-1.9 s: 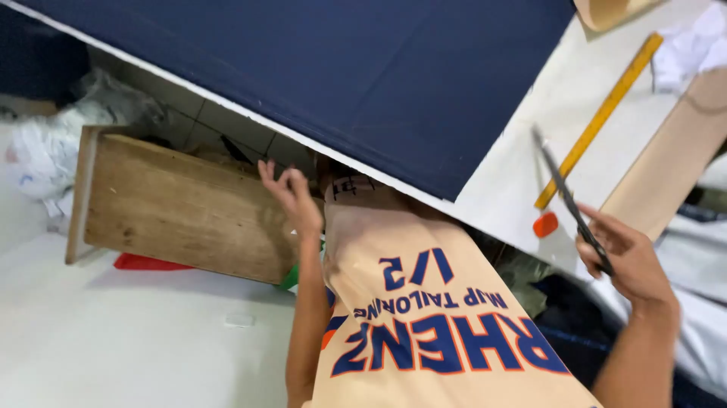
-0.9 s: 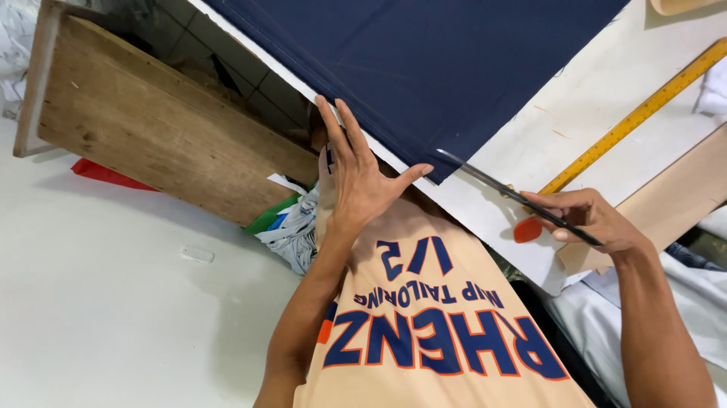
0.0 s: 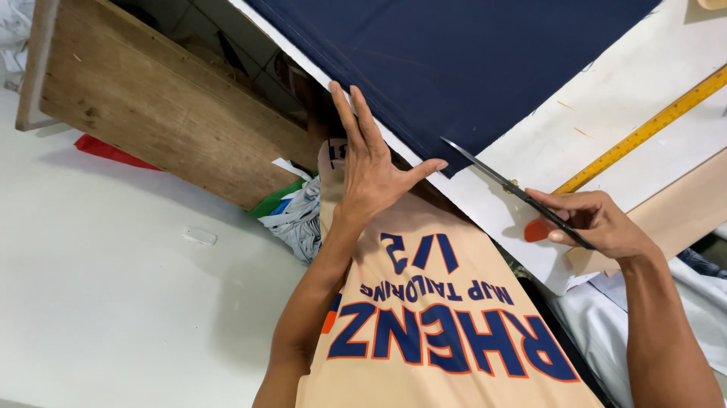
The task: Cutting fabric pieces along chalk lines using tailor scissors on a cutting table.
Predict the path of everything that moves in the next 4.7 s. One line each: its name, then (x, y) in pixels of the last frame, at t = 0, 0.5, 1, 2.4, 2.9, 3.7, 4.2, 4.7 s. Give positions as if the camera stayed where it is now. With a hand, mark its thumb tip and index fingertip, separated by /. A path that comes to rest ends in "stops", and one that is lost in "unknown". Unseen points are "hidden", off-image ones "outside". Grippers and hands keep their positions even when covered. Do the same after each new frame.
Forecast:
black-handled tailor scissors: (517, 192) (511, 185) (488, 175) (436, 140) (433, 135) (408, 109) (395, 95) (401, 138)
left hand: (445, 160)/(352, 88) (447, 159)/(353, 89) (446, 160)/(353, 91) (438, 167)/(354, 88) (437, 166)/(355, 86) (432, 169)/(351, 88) (424, 175)/(350, 88) (284, 43)/outside
right hand: (550, 238)/(530, 194) (544, 231)/(518, 186) (518, 227)/(500, 175) (459, 196)/(448, 145) (454, 193)/(445, 141) (432, 174)/(423, 120) (418, 160)/(412, 102) (420, 200)/(415, 144)

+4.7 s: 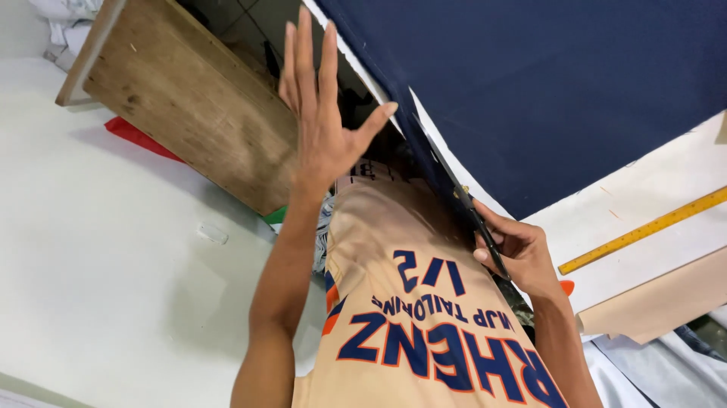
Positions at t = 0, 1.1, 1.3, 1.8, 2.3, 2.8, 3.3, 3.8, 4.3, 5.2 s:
black-handled tailor scissors: (463, 195) (452, 146) (447, 134) (431, 110) (416, 87) (406, 68) (395, 43) (383, 20) outside outside
left hand: (394, 108)/(331, 30) (411, 106)/(345, 14) (410, 105)/(345, 13) (409, 112)/(345, 13) (409, 115)/(346, 13) (404, 113)/(346, 10) (401, 118)/(346, 14) (392, 114)/(345, 12) outside outside
right hand: (474, 253)/(475, 202) (467, 208)/(464, 157) (464, 196)/(460, 143) (447, 176)/(445, 122) (432, 154)/(429, 100) (421, 139)/(418, 85) (414, 117)/(413, 61) (403, 92)/(401, 34) (386, 50)/(386, 1) (352, 6)/outside

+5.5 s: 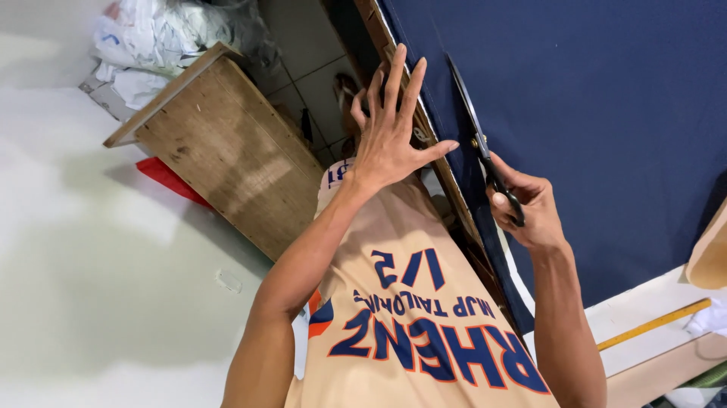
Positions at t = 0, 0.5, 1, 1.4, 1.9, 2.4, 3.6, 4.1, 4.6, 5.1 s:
black-handled tailor scissors: (483, 146) (479, 120) (471, 100) (465, 88) (460, 64) (452, 43) outside outside outside outside
left hand: (459, 146)/(423, 67) (456, 147)/(423, 67) (458, 149)/(425, 62) (449, 141)/(428, 64) (440, 126)/(428, 63) (418, 24)/outside outside outside outside outside
right hand: (493, 198)/(488, 155) (500, 176)/(489, 133) (493, 154)/(483, 113) (485, 142)/(476, 103) (480, 118)/(470, 81) (477, 100)/(465, 58) (454, 33)/outside (437, 2)/outside outside outside

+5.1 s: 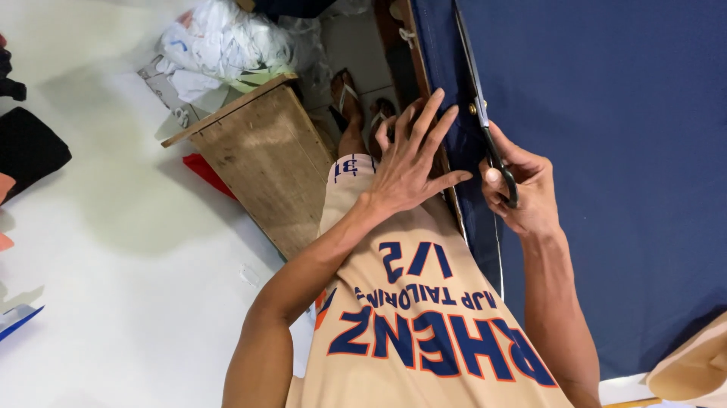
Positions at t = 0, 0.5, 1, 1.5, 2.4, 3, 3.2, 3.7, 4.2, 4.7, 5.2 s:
black-handled tailor scissors: (480, 111) (478, 93) (475, 71) (471, 49) (463, 5) (461, 2) (493, 49) outside outside outside outside
left hand: (472, 177)/(457, 109) (467, 178)/(454, 109) (464, 177)/(456, 110) (463, 176)/(458, 110) (457, 177)/(457, 111) (447, 168)/(456, 107) (403, 122)/(405, 72) outside outside outside outside
right hand: (485, 175)/(489, 127) (481, 159)/(488, 111) (480, 138)/(485, 89) (476, 117)/(482, 68) (467, 77)/(472, 28) (466, 75)/(473, 27) (498, 122)/(503, 66) (608, 55)/(615, 20) outside outside outside

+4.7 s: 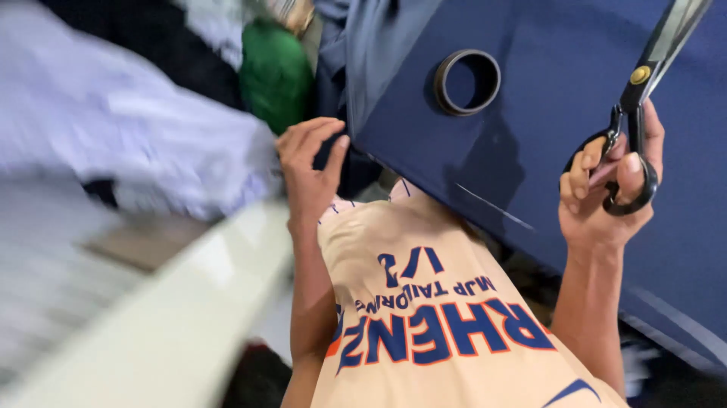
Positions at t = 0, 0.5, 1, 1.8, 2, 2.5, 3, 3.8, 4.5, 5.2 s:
black-handled tailor scissors: (637, 86) (418, 263) (391, 275) (401, 248) (400, 245) (408, 241) (415, 232) (424, 216) (443, 196) (451, 176)
left hand: (343, 135)/(343, 127) (389, 127)/(396, 116) (414, 176)/(420, 171) (421, 181)/(422, 183) stops
right hand: (627, 157)/(642, 105) (393, 317)/(419, 279) (366, 330)/(389, 290) (369, 288)/(397, 260) (368, 284)/(398, 258) (372, 280)/(403, 254) (382, 273)/(410, 246) (389, 256)/(420, 230) (412, 238)/(439, 210) (414, 215)/(444, 193)

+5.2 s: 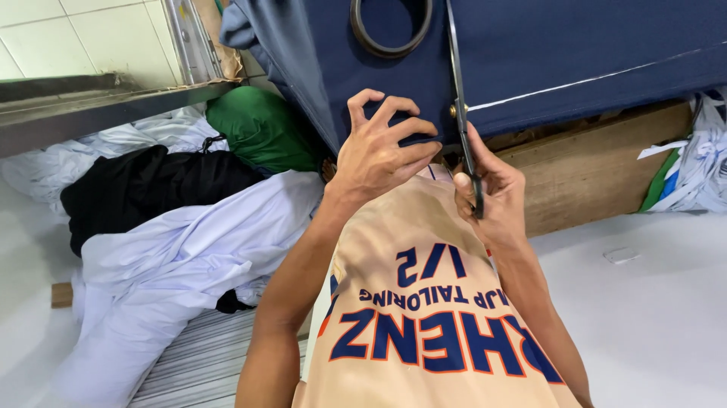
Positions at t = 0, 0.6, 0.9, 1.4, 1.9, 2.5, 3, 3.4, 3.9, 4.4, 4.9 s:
black-handled tailor scissors: (460, 111) (462, 89) (457, 75) (458, 56) (457, 42) (459, 40) (561, 122) outside outside outside outside
left hand: (437, 150)/(437, 151) (438, 146)/(436, 150) (437, 145)/(435, 150) (437, 143)/(434, 152) (437, 140)/(433, 151) (437, 143)/(433, 151) (449, 148)/(448, 142) (690, 102)/(699, 93) outside outside outside
right hand: (454, 176)/(466, 131) (460, 153)/(471, 109) (450, 141)/(464, 94) (451, 122)/(467, 70) (449, 106)/(465, 53) (450, 105)/(467, 51) (565, 198)/(562, 138) outside outside outside outside

